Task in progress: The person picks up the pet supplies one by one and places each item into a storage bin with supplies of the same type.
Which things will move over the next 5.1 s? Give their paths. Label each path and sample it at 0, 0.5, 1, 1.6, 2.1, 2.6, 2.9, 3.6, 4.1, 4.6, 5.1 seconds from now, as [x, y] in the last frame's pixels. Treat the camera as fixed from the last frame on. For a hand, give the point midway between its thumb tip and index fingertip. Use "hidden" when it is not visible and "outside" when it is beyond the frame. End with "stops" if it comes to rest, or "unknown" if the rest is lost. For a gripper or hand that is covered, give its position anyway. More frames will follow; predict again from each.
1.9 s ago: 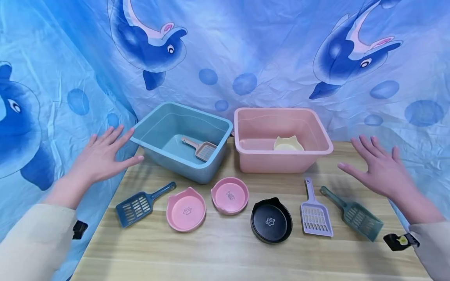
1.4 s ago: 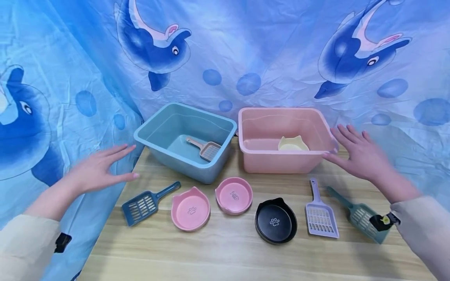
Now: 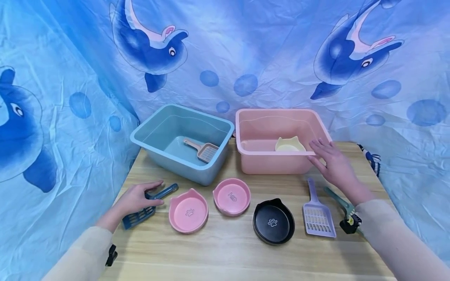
dark blue litter scoop: [144, 212] [144, 211] [145, 211] [145, 208] [140, 208] [126, 194] [132, 173] [171, 121] [183, 128] [188, 134] [209, 149]
left hand: [158, 192] [160, 193] [161, 195] [158, 190] [154, 189] [143, 176] [152, 154] [190, 103] [192, 109] [192, 112] [191, 116]

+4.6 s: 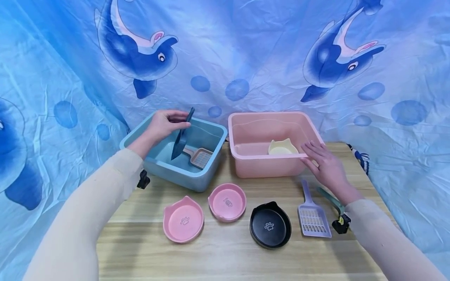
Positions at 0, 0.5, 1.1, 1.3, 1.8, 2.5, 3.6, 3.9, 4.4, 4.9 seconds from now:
dark blue litter scoop: [181, 140] [202, 154] stops
left hand: [184, 118] [183, 122] [173, 119] [167, 120] [153, 130] [139, 156] [148, 161] [149, 160] unknown
right hand: [300, 154] [301, 153] [300, 154] [300, 154] [300, 155] [300, 155] [312, 161] [317, 167] [316, 178] [311, 187]

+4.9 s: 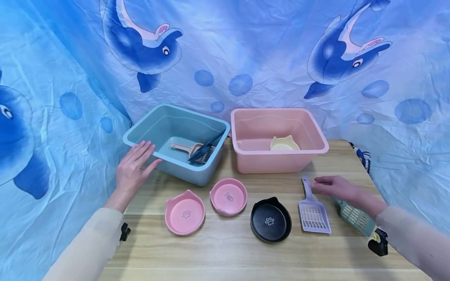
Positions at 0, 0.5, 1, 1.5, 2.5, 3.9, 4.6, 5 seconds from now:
lavender litter scoop: [313, 210] [312, 210] [312, 209] [313, 210] [312, 211] [301, 193] [246, 146] [206, 123]
right hand: [312, 184] [307, 188] [308, 188] [301, 189] [288, 190] [276, 171] [217, 124] [175, 98]

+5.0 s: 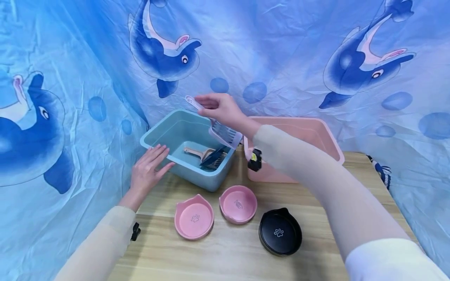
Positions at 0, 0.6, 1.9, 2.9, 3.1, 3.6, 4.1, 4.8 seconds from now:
lavender litter scoop: [219, 129] [208, 144] [203, 163] stops
right hand: [191, 104] [182, 121] [300, 156] [348, 187] [346, 191] [344, 200] [339, 205] [337, 207]

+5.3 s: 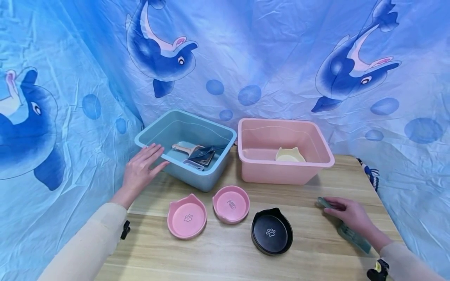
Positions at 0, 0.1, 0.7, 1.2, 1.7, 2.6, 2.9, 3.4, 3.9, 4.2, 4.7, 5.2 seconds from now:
green litter scoop: [349, 231] [348, 230] [343, 216] [325, 180] [282, 139] [204, 118] [197, 126] [186, 148] stops
right hand: [322, 206] [321, 205] [317, 189] [300, 157] [258, 116] [192, 93] [186, 99] [189, 110] [202, 110] [219, 115] [273, 131] [313, 145]

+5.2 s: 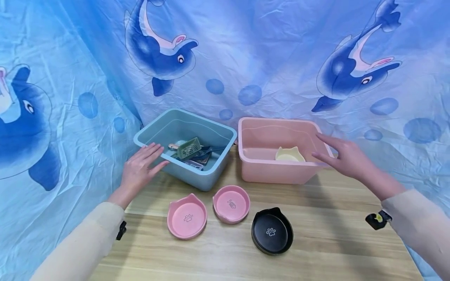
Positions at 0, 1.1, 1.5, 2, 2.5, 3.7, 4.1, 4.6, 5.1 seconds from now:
left hand: [160, 157] [160, 156] [157, 153] [145, 153] [142, 165] [175, 198] [176, 202] stops
right hand: [314, 146] [318, 162] [317, 162] stops

